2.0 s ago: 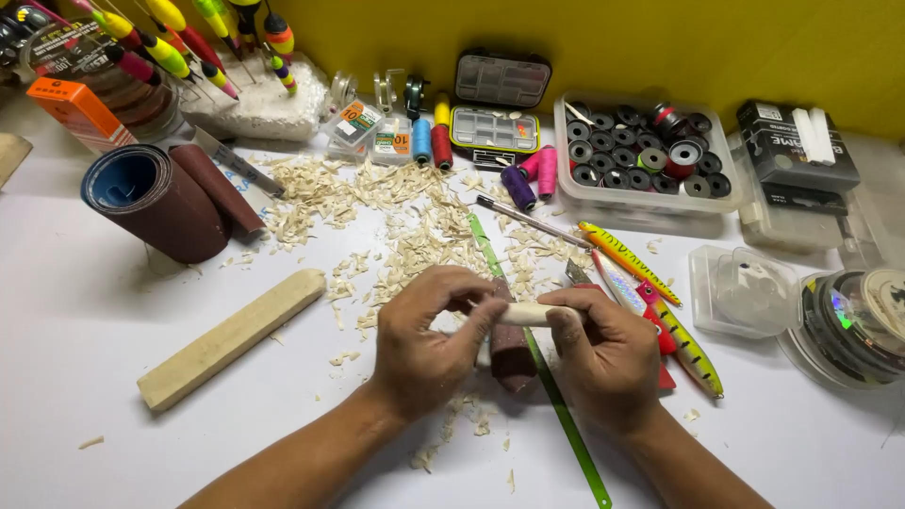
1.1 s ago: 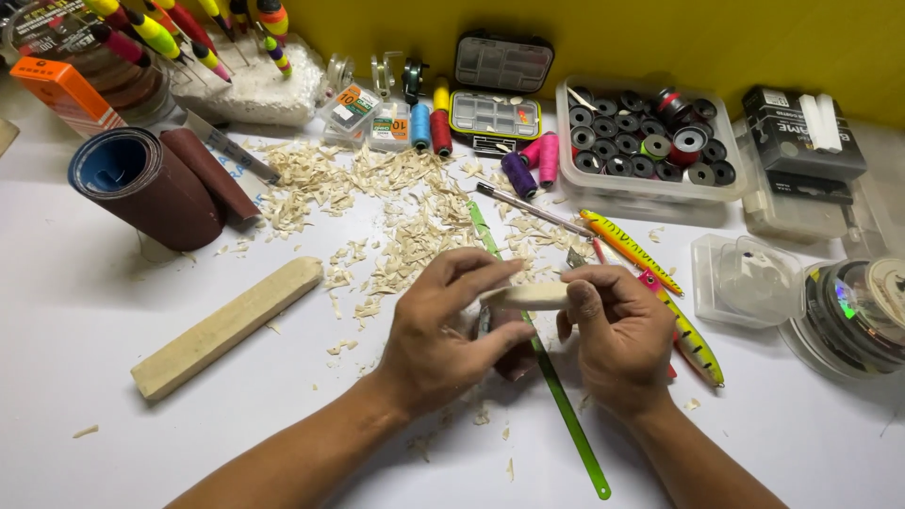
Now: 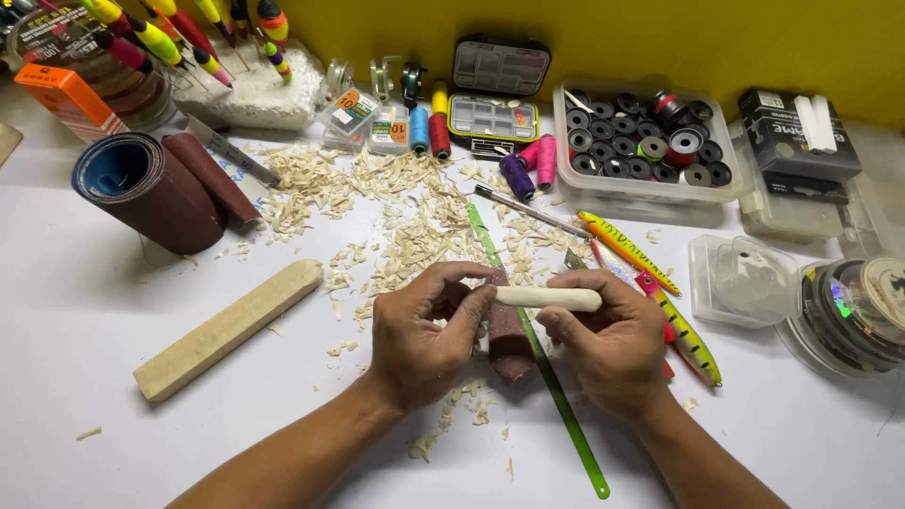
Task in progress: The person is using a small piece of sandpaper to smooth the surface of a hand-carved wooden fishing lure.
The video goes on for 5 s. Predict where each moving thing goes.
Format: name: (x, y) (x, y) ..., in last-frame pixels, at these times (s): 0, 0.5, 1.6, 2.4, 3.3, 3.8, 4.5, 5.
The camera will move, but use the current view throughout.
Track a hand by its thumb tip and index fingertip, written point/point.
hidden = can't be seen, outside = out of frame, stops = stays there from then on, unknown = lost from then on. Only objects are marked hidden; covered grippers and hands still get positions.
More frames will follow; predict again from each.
carved wooden lure body: (546, 298) (542, 307) (536, 308) (534, 304) (520, 291) (498, 296) (483, 266) (498, 283)
small curled piece of sandpaper: (508, 336) (508, 336) (508, 336) (508, 336) (508, 336) (508, 336) (537, 285) (506, 288)
left hand: (489, 286)/(491, 271) (521, 326)/(504, 309) (518, 324)/(499, 321) (521, 321)/(506, 303) (492, 282)/(493, 276) (499, 303)/(503, 285) (470, 275)/(469, 230) (505, 307)/(506, 253)
right hand: (549, 304)/(555, 286) (553, 299)/(546, 310) (547, 316)/(541, 300) (566, 294)/(545, 281) (568, 287)/(555, 254) (567, 288)/(561, 255) (555, 295)/(581, 245) (527, 305)/(523, 261)

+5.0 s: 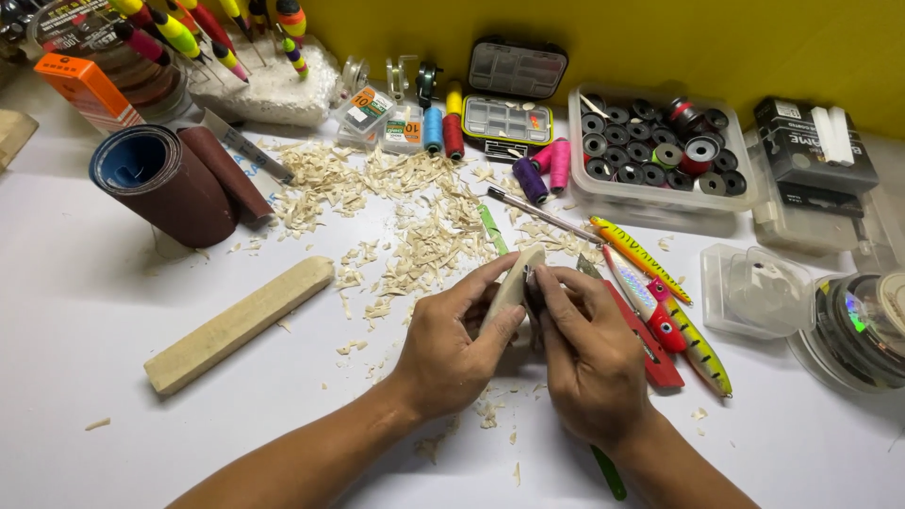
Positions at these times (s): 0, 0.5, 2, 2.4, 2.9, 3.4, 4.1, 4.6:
carved wooden lure body: (512, 287) (524, 284) (523, 290) (522, 292) (522, 291) (524, 296) (524, 291) (527, 299)
small curled piece of sandpaper: (536, 294) (549, 275) hidden hidden (541, 289) (540, 288) (554, 272) (571, 268)
left hand: (518, 311)/(521, 257) (514, 307)/(525, 262) (509, 305)/(520, 267) (509, 308)/(521, 269) (510, 311)/(521, 266) (512, 315)/(526, 276) (504, 310)/(523, 275) (511, 317)/(531, 283)
right hand: (541, 309)/(538, 265) (558, 298)/(551, 267) (550, 311)/(533, 280) (547, 323)/(530, 288) (540, 311)/(535, 290) (541, 313)/(539, 297) (553, 294)/(548, 290) (566, 287)/(558, 273)

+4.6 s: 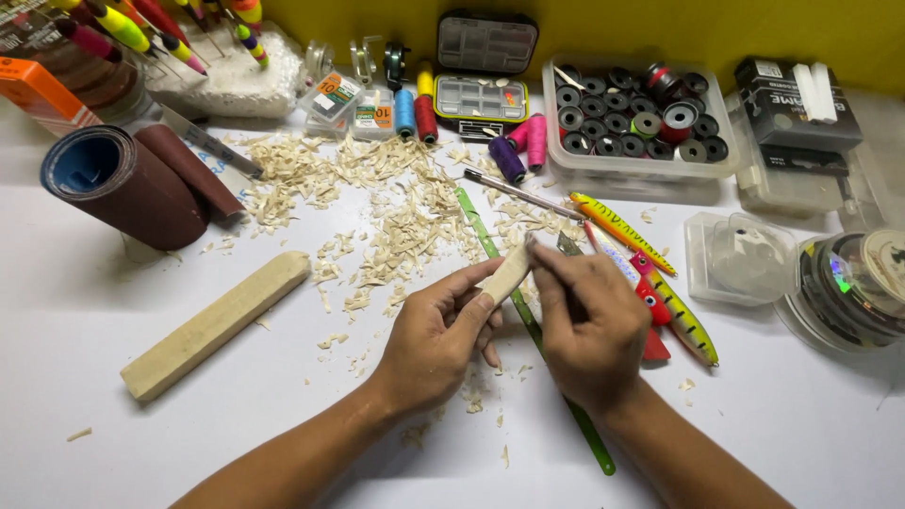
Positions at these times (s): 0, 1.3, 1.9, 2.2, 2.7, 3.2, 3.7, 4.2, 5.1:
small curled piece of sandpaper: (532, 243) (502, 265) (517, 245) (520, 241) (518, 241) (501, 262) (510, 248) (509, 254) (506, 262)
right hand: (540, 264)/(530, 250) (517, 293)/(510, 273) (528, 267)/(522, 255) (530, 264)/(522, 252) (530, 261)/(524, 250) (509, 284)/(504, 270) (523, 265)/(516, 256) (519, 281)/(520, 260) (516, 292)/(514, 270)

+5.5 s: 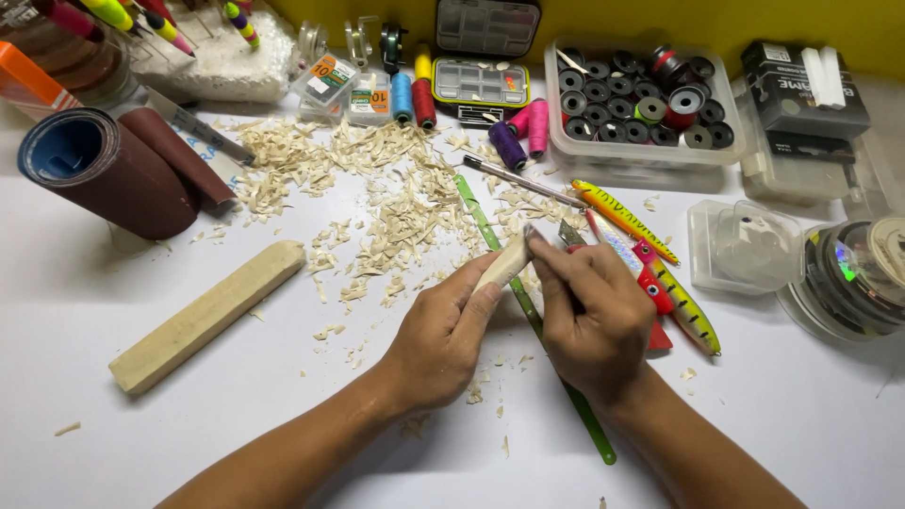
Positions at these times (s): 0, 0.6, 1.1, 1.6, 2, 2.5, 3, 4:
carved wooden lure body: (503, 267) (499, 267) (490, 242) (505, 257) (516, 267) (531, 275) (523, 264) (531, 270)
small curled piece of sandpaper: (530, 235) (502, 264) (516, 258) (543, 236) stops
left hand: (497, 283)/(517, 246) (494, 283)/(515, 246) (464, 255)/(483, 216) (492, 311)/(515, 263) (500, 288)/(470, 293) (513, 306)/(483, 304) (507, 294)/(480, 301) (506, 300)/(481, 305)
right hand: (540, 258)/(535, 238) (510, 299)/(506, 272) (533, 258)/(532, 233) (496, 299)/(505, 290) (548, 266)/(551, 246) (523, 291)/(570, 214) (606, 234)/(616, 205) (516, 288)/(561, 206)

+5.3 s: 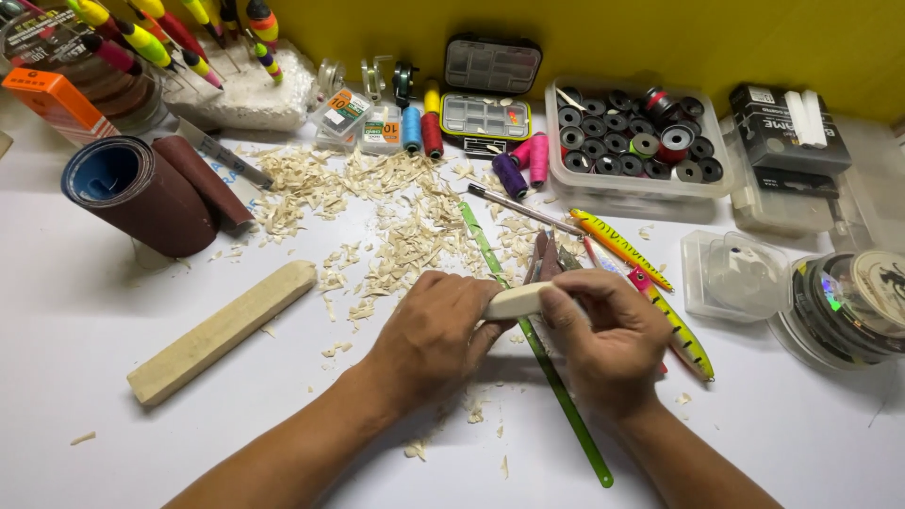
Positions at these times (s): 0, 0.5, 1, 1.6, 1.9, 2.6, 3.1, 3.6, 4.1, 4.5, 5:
carved wooden lure body: (520, 300) (516, 302) (509, 306) (509, 318) (521, 293) (529, 290) (507, 280) (493, 290) (490, 294) (477, 286) (520, 296)
left hand: (503, 322)/(500, 300) (512, 320)/(499, 296) (516, 325)/(502, 302) (521, 332)/(502, 305) (509, 312)/(502, 266) (514, 315)/(484, 319) (503, 306)/(470, 316) (503, 310)/(461, 330) (503, 318)/(461, 336) (487, 307)/(440, 341) (494, 322)/(495, 303)
right hand: (548, 292)/(553, 284) (545, 288)/(543, 287) (518, 313)/(531, 287) (502, 326)/(510, 304) (551, 288)/(555, 279) (513, 307)/(554, 232) (558, 276)/(577, 251) (517, 310)/(567, 241) (512, 320)/(587, 261) (540, 309)/(599, 241) (536, 305)/(533, 273)

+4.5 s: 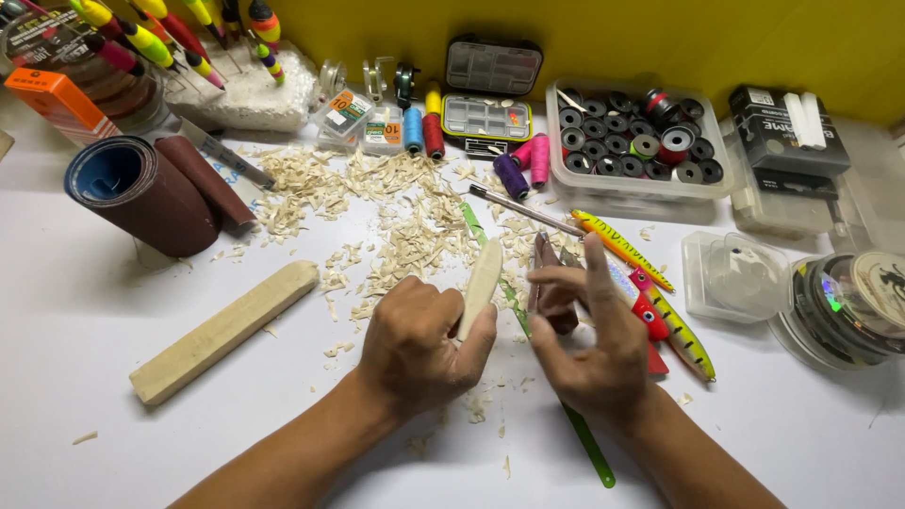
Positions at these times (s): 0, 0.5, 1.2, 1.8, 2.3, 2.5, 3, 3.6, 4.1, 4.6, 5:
carved wooden lure body: (479, 287) (521, 297) (481, 292) (476, 286) (485, 305) (487, 303) (487, 289) (510, 316) (503, 312) (506, 314) (492, 308)
small curled piece of sandpaper: (549, 280) (549, 280) (547, 285) (561, 260) (530, 282) (531, 278) (506, 285) (507, 372) (526, 353) (523, 362) (557, 318)
left hand: (489, 308)/(442, 342) (496, 323)/(497, 304) (489, 295)/(496, 270) (488, 293)/(492, 256) (504, 309)/(496, 299) (513, 313)/(500, 298) (492, 296)/(497, 248) (498, 314)/(510, 300) (494, 307)/(494, 334) (498, 310)/(492, 333) (486, 293)/(478, 330)
right hand: (542, 310)/(601, 243) (538, 306)/(535, 275) (525, 293)/(536, 258) (571, 293)/(603, 235) (529, 322)/(565, 237) (533, 322)/(579, 227) (524, 314)/(511, 292) (515, 335)/(530, 323) (526, 304)/(545, 310) (524, 316)/(543, 325) (560, 271)/(575, 285)

